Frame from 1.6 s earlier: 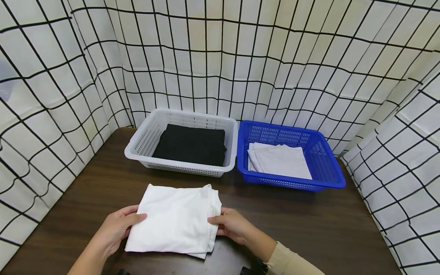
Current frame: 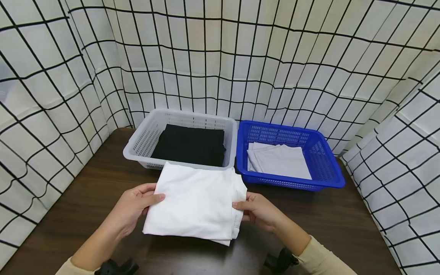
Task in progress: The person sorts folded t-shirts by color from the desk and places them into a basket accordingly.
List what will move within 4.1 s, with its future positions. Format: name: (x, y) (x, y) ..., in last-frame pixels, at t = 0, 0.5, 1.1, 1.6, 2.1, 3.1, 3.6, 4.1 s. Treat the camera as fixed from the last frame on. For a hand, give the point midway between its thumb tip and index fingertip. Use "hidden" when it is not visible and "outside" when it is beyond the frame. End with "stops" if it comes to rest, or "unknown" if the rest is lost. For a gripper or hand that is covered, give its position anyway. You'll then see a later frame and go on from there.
folded white t-shirt: (197, 202) (210, 187) (222, 175) (231, 164) (240, 155) (257, 140) (268, 139) (277, 139)
left hand: (158, 189) (172, 173) (184, 162) (195, 152) (203, 142) (222, 128) (233, 128) (240, 131)
right hand: (223, 201) (235, 188) (244, 176) (252, 166) (259, 158) (276, 142) (285, 138) (292, 137)

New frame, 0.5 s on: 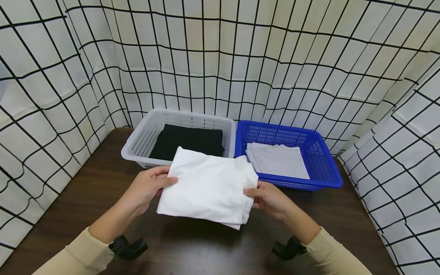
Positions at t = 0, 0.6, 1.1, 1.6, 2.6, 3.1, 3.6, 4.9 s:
folded white t-shirt: (209, 187) (220, 175) (230, 164) (238, 155) (256, 140) (267, 139) (275, 139) (277, 156)
left hand: (171, 173) (183, 162) (193, 152) (202, 142) (221, 128) (231, 128) (239, 131) (245, 151)
right hand: (233, 188) (242, 176) (251, 166) (258, 158) (274, 142) (284, 138) (290, 137) (288, 148)

